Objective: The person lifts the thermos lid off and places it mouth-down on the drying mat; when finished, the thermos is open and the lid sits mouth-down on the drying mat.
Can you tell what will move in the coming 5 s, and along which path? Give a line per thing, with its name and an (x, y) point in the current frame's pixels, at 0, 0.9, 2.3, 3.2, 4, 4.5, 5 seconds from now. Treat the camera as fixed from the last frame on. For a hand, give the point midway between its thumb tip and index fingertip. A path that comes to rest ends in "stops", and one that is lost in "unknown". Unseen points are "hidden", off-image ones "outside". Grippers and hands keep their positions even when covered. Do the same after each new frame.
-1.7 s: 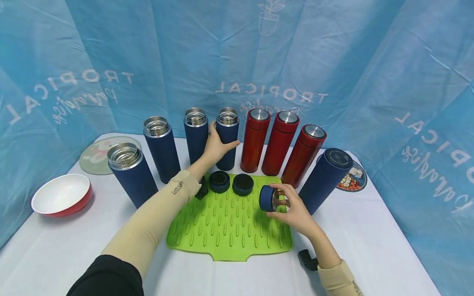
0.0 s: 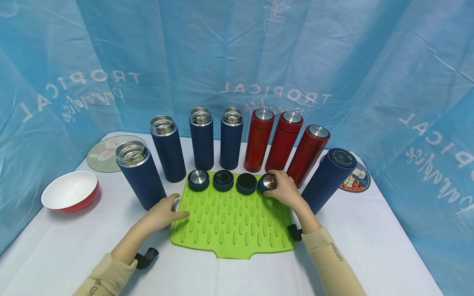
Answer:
glossy red thermos: (258, 144) (258, 144) (258, 142) (258, 142) (265, 141) (264, 167) (263, 178)
glossy red lid with steel top: (263, 118) (263, 118) (263, 117) (263, 117) (272, 105) (248, 134) (239, 155)
right hand: (261, 181) (260, 176) (255, 140) (254, 138) (260, 134) (253, 156) (252, 171)

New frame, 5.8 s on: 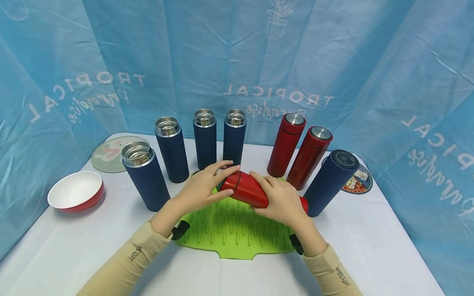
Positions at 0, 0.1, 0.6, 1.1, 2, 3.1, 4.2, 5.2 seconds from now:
left hand: (232, 178) (232, 177) (230, 172) (227, 170) (226, 179) (229, 174) (227, 172) (227, 177)

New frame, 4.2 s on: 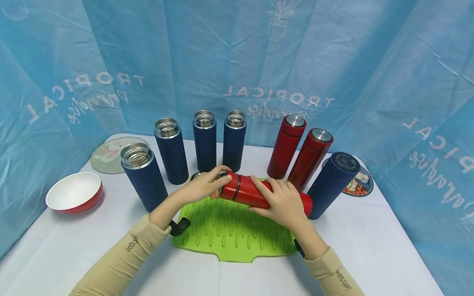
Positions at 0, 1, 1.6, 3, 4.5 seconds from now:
glossy red thermos: (270, 195) (269, 195) (269, 196) (267, 191) (279, 172)
glossy red lid with steel top: (230, 186) (230, 186) (230, 186) (213, 178) (198, 207)
left hand: (227, 174) (227, 179) (227, 187) (210, 171) (197, 206)
right hand: (246, 192) (246, 193) (246, 192) (247, 187) (272, 167)

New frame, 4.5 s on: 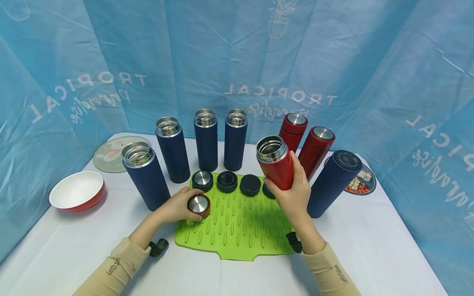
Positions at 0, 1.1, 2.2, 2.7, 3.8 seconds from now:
glossy red thermos: (280, 170) (272, 143) (260, 144) stops
right hand: (273, 165) (266, 135) (256, 134) (255, 133) (274, 139)

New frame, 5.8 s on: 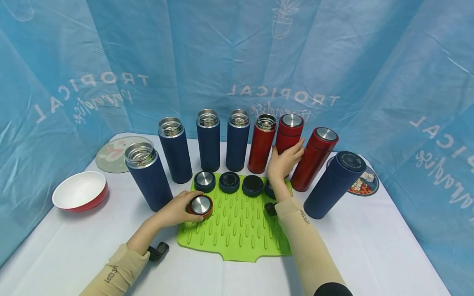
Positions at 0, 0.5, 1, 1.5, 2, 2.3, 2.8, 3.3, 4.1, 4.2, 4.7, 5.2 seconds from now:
matte red thermos: (286, 147) (286, 147) (282, 154) (267, 169) (269, 183) (269, 188) (268, 194) stops
matte red lid with steel top: (292, 123) (292, 121) (279, 121) (242, 147) (230, 168) (228, 177) (225, 186) (222, 188) stops
right hand: (284, 141) (282, 138) (276, 142) (254, 160) (245, 175) (244, 183) (239, 192) stops

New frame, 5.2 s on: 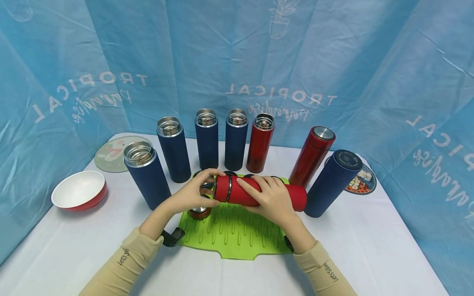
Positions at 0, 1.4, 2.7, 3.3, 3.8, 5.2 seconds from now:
matte red thermos: (264, 193) (267, 193) (279, 171) (285, 169) (288, 159) (282, 147)
matte red lid with steel top: (221, 188) (217, 184) (226, 204) stops
left hand: (218, 187) (216, 184) (224, 204) (225, 205) (222, 200) (183, 205)
right hand: (236, 192) (240, 191) (271, 162) (281, 155) (287, 147) (281, 134)

